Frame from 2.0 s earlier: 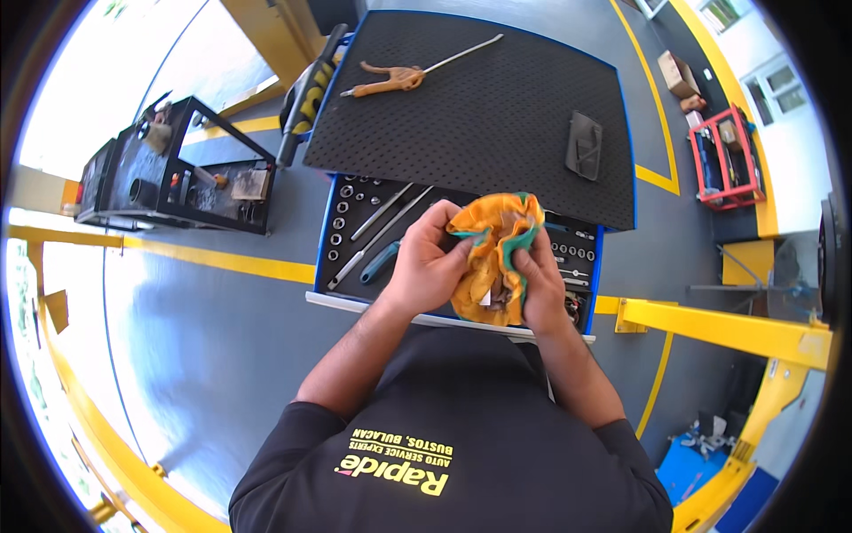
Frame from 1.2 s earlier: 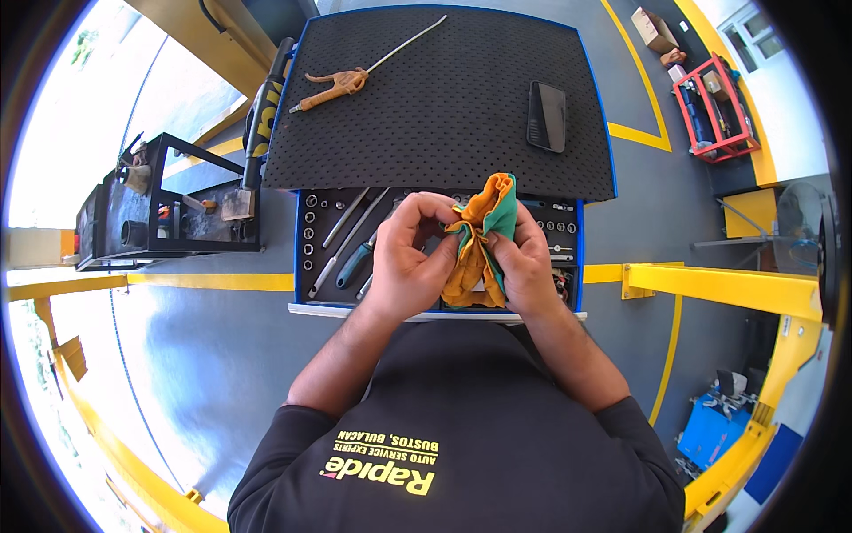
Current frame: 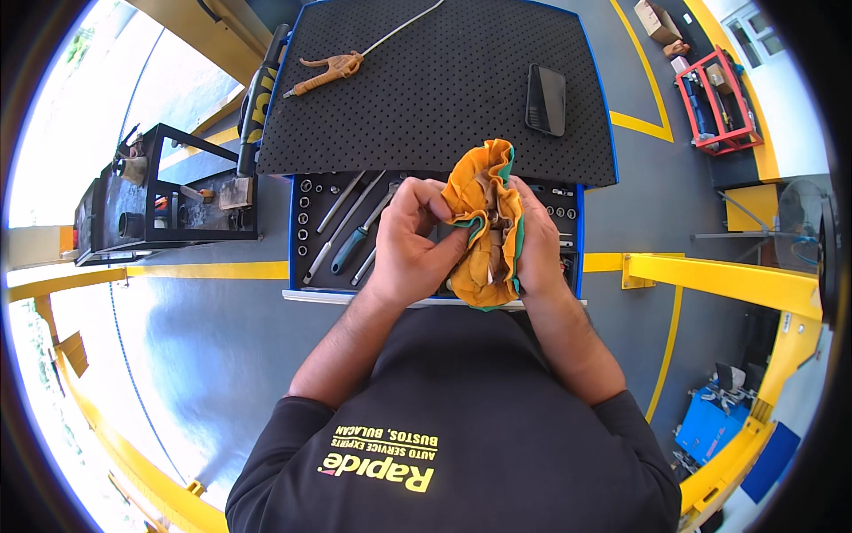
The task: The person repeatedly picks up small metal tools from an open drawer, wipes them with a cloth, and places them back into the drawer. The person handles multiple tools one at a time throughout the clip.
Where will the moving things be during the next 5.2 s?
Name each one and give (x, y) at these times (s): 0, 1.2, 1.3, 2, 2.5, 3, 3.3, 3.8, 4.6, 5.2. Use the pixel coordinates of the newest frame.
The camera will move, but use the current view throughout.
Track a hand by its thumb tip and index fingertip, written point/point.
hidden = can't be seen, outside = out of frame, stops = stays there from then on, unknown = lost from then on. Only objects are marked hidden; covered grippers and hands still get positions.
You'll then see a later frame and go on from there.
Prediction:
orange and green cloth: (486, 227) (510, 271) (511, 273) (510, 276) (510, 275) (538, 256) (502, 245) (478, 266) (483, 264) (472, 244)
small chrome socket: hidden (433, 211) (435, 207) (441, 170) stops
small chrome socket: hidden hidden hidden (440, 159) (440, 150) (478, 153) hidden hidden hidden hidden
left hand: (469, 224)/(445, 206) (427, 217)/(423, 211) (429, 212)/(425, 205) (440, 175)/(435, 167) (441, 162)/(433, 158) (472, 153)/(468, 151) (499, 237)/(500, 218) (480, 255)/(481, 239) (478, 250)/(482, 235) (458, 242)/(450, 213)
right hand: (514, 184)/(488, 178) (525, 259)/(525, 246) (525, 263)/(524, 249) (526, 267)/(523, 255) (525, 260)/(519, 253) (560, 246)/(539, 231) (523, 227)/(509, 214) (493, 241)/(485, 237) (491, 247)/(486, 239) (480, 231)/(476, 221)

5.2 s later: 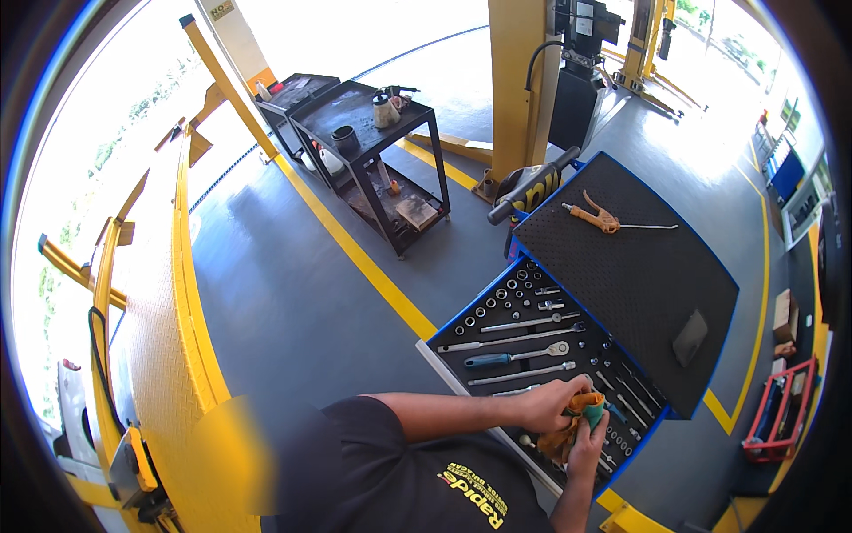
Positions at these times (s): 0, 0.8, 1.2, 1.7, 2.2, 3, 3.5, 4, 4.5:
orange and green cloth: (572, 425) (558, 427) (546, 432) (555, 425) (561, 414) (559, 420) (562, 448) stops
small chrome socket: hidden hidden hidden hidden hidden (570, 404) (597, 349) stops
left hand: (569, 418)/(581, 397) (554, 418)/(558, 409) (542, 418)/(544, 407) (563, 415)/(571, 403) (566, 408)/(571, 400) (567, 403)/(573, 397) (596, 352)/(595, 346) (593, 357)/(593, 347) (588, 367)/(587, 356)
right hand: (583, 420)/(586, 413) (565, 424)/(572, 418) (555, 431)/(559, 420) (573, 406)/(575, 389) (574, 404)/(578, 390) (578, 405)/(572, 398) (574, 452)/(579, 441) stops

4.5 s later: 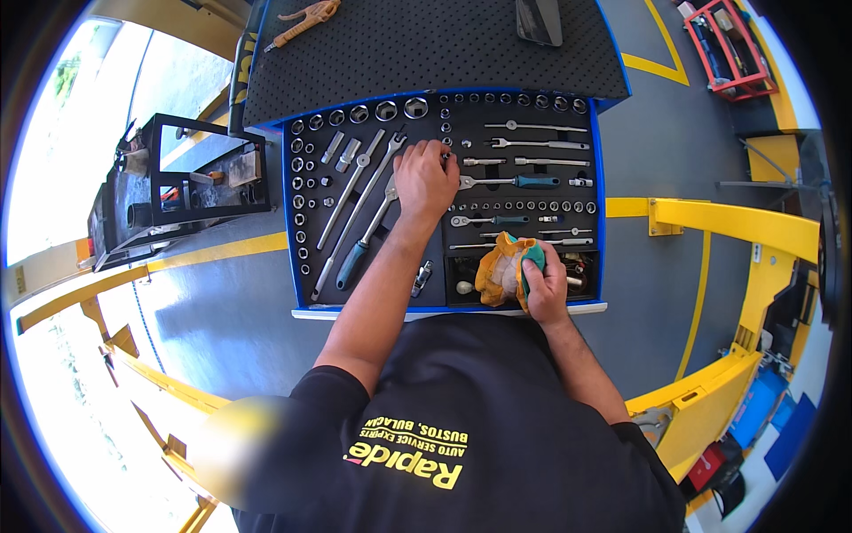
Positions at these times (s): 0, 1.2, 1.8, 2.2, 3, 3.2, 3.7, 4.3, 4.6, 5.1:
small chrome socket: (445, 127) (445, 127) (445, 127) (445, 127) (445, 127) (446, 128) (489, 158) hidden hidden hidden
left hand: (455, 162)/(443, 152) (450, 158)/(447, 155) (451, 158)/(445, 157) (454, 148)/(442, 142) (453, 132)/(439, 128) (454, 128)/(442, 127) (489, 166)/(477, 161) (493, 251)/(489, 236) (506, 248)/(503, 231) (503, 242)/(505, 233)
right hand: (527, 260)/(523, 244) (527, 259)/(524, 243) (527, 260)/(523, 244) (527, 258)/(525, 243) (526, 259)/(523, 244) (526, 258)/(523, 243) (557, 239)/(532, 222) (514, 235)/(501, 224) (519, 234)/(512, 220) (508, 252)/(505, 231)

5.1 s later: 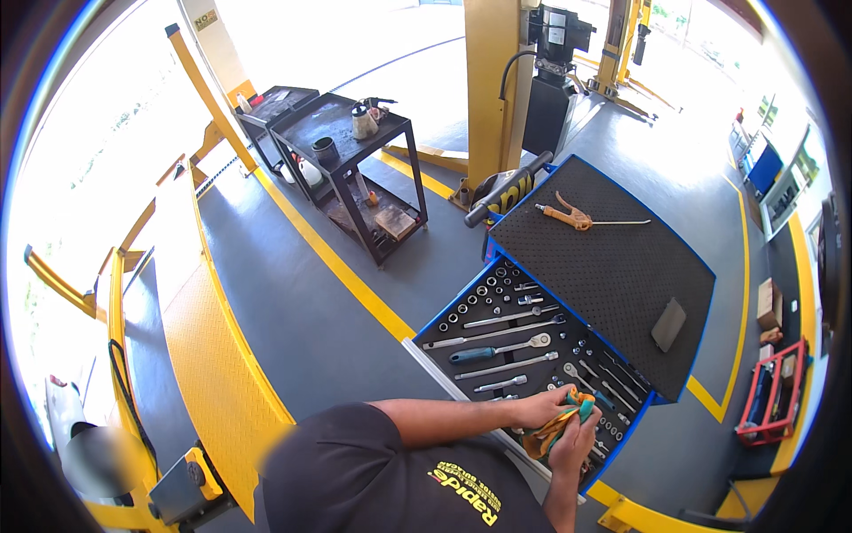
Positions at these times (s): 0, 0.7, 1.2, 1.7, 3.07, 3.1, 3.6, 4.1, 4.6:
orange and green cloth: (559, 424) (553, 428) (548, 436) (542, 446) (540, 438) (541, 439) (546, 434) (580, 436) (530, 444)
small chrome socket: hidden hidden hidden hidden hidden hidden hidden (615, 427) (559, 406)
left hand: (582, 407)/(581, 406) (571, 419)/(572, 411) (565, 417)/(563, 407) (552, 429)/(558, 417) (559, 421)/(565, 414) (557, 423)/(563, 415) (565, 409)/(579, 397) (592, 427)/(603, 417) (538, 397)/(539, 391)
right hand: (580, 414)/(583, 404) (578, 420)/(581, 410) (572, 420)/(573, 409) (568, 423)/(563, 411) (571, 425)/(570, 421) (571, 423)/(570, 420) (579, 421)/(578, 415) (601, 435)/(602, 419) (547, 430)/(549, 428)

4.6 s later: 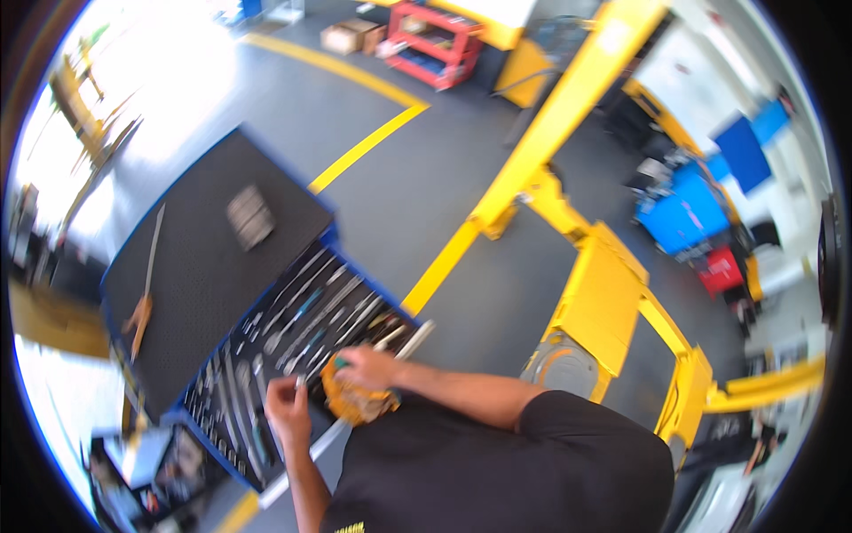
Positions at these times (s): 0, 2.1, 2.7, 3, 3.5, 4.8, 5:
orange and green cloth: (357, 388) (355, 381) (352, 380) (352, 380) (312, 336) (304, 354) (292, 358)
small chrome socket: (300, 381) (234, 312) stops
small chrome socket: hidden (236, 313) (236, 313) (235, 312) (266, 321) hidden hidden
left hand: (301, 385)/(295, 383) (261, 328)/(246, 325) (249, 315)/(244, 320) (243, 310)/(238, 314) (273, 331)/(268, 328) (298, 352)/(288, 345) (289, 354)/(272, 347)
right hand: (340, 373)/(341, 365) (354, 364)/(357, 360) (352, 363)/(352, 359) (352, 363)/(354, 360) (318, 307)/(299, 322) (295, 341)/(294, 320) (299, 338)/(293, 326)

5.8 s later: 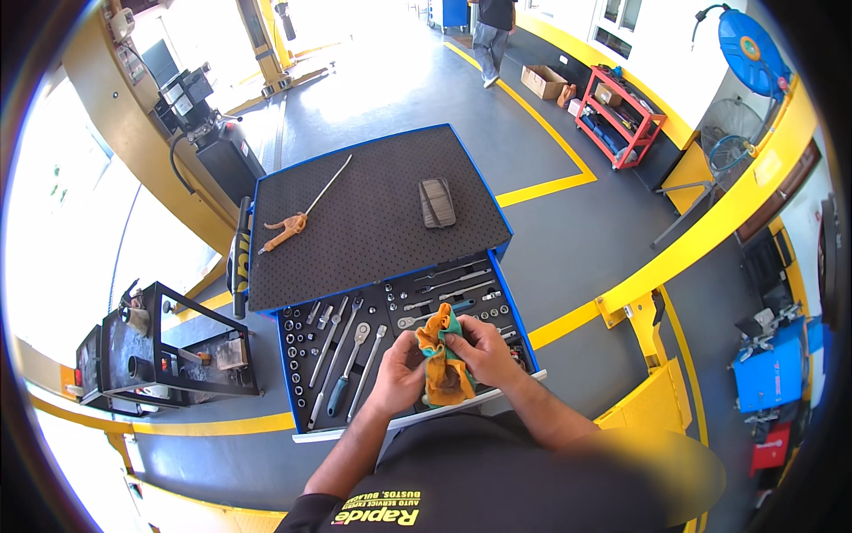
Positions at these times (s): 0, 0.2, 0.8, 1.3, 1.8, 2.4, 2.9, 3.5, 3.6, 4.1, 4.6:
orange and green cloth: (445, 357) (444, 360) (438, 375) (428, 369) (449, 371) (438, 390) (453, 389) (439, 387) (440, 393) (431, 368) (432, 368)
left hand: (435, 353)/(430, 342) (430, 346)/(433, 332) (436, 360)/(437, 347) (425, 345)/(422, 333) (435, 346)/(428, 333) (429, 360)/(428, 352) (435, 364)/(438, 352) (432, 365)/(429, 361) (430, 373)/(429, 372) (407, 352)/(408, 342) (425, 351)/(420, 341)
right hand: (444, 338)/(440, 334) (451, 338)/(443, 329) (447, 359)/(452, 347) (437, 354)/(440, 340) (445, 345)/(448, 336) (444, 358)/(445, 353) (448, 348)/(450, 350) (435, 363)/(437, 356) (436, 372)/(438, 365) (440, 349)/(438, 340) (439, 348)/(433, 342)

